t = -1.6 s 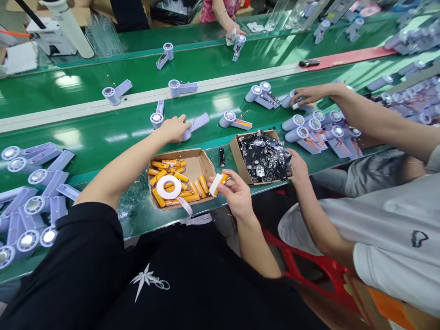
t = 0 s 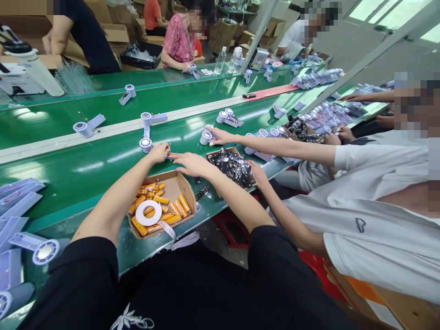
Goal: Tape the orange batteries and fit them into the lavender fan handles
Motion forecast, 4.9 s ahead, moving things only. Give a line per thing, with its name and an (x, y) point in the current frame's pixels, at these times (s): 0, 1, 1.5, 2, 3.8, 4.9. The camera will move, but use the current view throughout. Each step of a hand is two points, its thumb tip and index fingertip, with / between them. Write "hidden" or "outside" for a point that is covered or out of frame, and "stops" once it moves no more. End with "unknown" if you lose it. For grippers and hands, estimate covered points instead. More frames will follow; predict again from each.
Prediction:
white tape roll: (148, 213) (148, 213) (148, 213) (148, 213) (148, 213) (127, 227)
orange battery: (175, 157) (201, 156) stops
lavender handheld fan: (169, 156) (185, 158) stops
left hand: (171, 150)/(172, 151) (90, 234)/(91, 224) (124, 236)/(126, 230) (114, 241)/(124, 232) (120, 240)/(122, 230) (127, 239)/(132, 231)
right hand: (178, 172)/(175, 165) (181, 209)/(178, 213) (184, 206)/(183, 205) (182, 205)/(182, 205) (176, 211)/(177, 217) (158, 217)/(160, 215)

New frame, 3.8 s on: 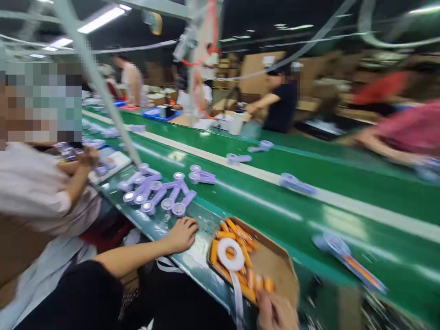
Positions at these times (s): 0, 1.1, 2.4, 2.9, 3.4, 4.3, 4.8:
white tape roll: (230, 254) (209, 237) (224, 251) (229, 262) stops
orange battery: hidden (252, 274) (239, 251) (279, 251) (260, 217) (226, 198) (233, 206)
lavender handheld fan: (201, 179) (201, 179) (201, 179) (201, 179) (224, 192) (227, 195) (232, 202)
left hand: (193, 236)/(199, 232) (203, 245)/(211, 244) (211, 254)/(221, 264) (232, 219)/(233, 217) (220, 195)/(225, 196) (235, 194)/(237, 196) (241, 197)/(239, 196)
right hand: (261, 285)/(253, 290) (235, 263)/(236, 263) (239, 258)/(240, 249) (297, 265)/(313, 260) (271, 235)/(284, 227) (231, 205)/(233, 201) (240, 203)/(240, 204)

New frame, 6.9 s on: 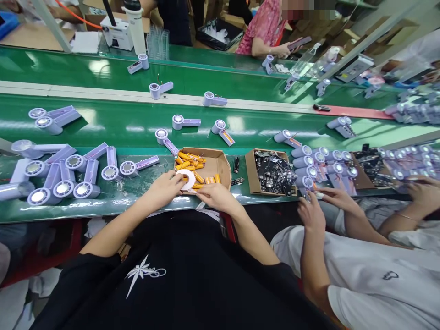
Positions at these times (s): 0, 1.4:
white tape roll: (186, 180) (190, 171)
orange battery: (199, 186) (224, 166)
right hand: (195, 196)/(195, 199) (218, 170)/(221, 163)

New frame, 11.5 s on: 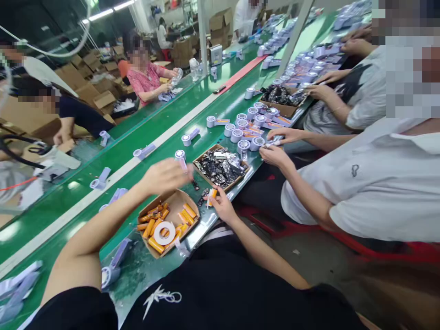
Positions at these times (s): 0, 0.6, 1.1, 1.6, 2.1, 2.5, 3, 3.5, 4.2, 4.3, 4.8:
white tape roll: (164, 233) (164, 233) (164, 233) (164, 233) (164, 233) (164, 233) (164, 233) (164, 233) (166, 239) (159, 237) (138, 238)
orange battery: (212, 196) (213, 193) (213, 199) (217, 198) (214, 199) (174, 188) (150, 190) (152, 188) (157, 183) stops
lavender handheld fan: (120, 200) (120, 200) (120, 200) (120, 200) (132, 193) (145, 199) (150, 195) (147, 195) (153, 183) stops
lavender handheld fan: (181, 159) (196, 141) (137, 183) (126, 264) (123, 278) stops
lavender handheld fan: (190, 137) (194, 130) (131, 168) (104, 268) (110, 266) stops
left hand: (173, 176)/(181, 169) (202, 143)/(198, 140) (147, 183)/(143, 180) (146, 272)/(142, 269) (143, 195)/(139, 190) (145, 201)/(149, 199) (148, 192)/(151, 190) (145, 191)/(148, 184) (170, 253)/(170, 242) (164, 250)/(165, 241) (141, 248)/(143, 243)
right hand: (207, 195)/(209, 186) (212, 200)/(215, 193) (212, 200)/(218, 193) (211, 199)/(221, 187) (213, 200)/(220, 189) (175, 187)/(177, 179) (153, 193)/(150, 188) (152, 197)/(152, 192) (174, 241)/(182, 246) (173, 250)/(180, 252) (188, 227)/(197, 226)

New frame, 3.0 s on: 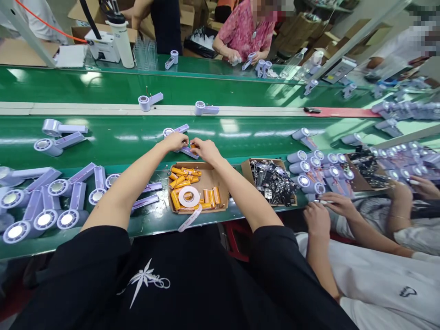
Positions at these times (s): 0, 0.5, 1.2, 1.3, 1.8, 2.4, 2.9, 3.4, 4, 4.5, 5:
white tape roll: (189, 196) (189, 196) (189, 200) (186, 195) (171, 182) (179, 189) (187, 201) (188, 195) (195, 196) stops
orange battery: (193, 147) (204, 147) (226, 149) stops
lavender handheld fan: (186, 149) (189, 149) (219, 146) stops
lavender handheld fan: (176, 131) (176, 131) (176, 131) (176, 131) (176, 131) (176, 131) (176, 131) (176, 131) (207, 129) (184, 129) (195, 129)
orange battery: hidden hidden hidden hidden (208, 196) (209, 199) (209, 201) (210, 186) (240, 177) (244, 169) (210, 174)
left hand: (185, 145)/(187, 145) (189, 143)/(194, 139) (184, 212)/(187, 203) (182, 207)/(186, 200) (165, 191)/(173, 189) (174, 199)/(179, 196) (174, 203)/(188, 207) (186, 204)/(193, 203) (203, 143)/(209, 131) (176, 148)/(181, 141) (192, 137)/(191, 128)
right hand: (191, 150)/(190, 144) (191, 154)/(191, 149) (199, 209)/(201, 216) (199, 216)/(200, 221) (208, 204)/(215, 208) (199, 208)/(199, 202) (200, 198)/(205, 193) (201, 189)/(201, 178) (239, 179)/(244, 168) (243, 171)/(249, 162) (207, 179)/(213, 165)

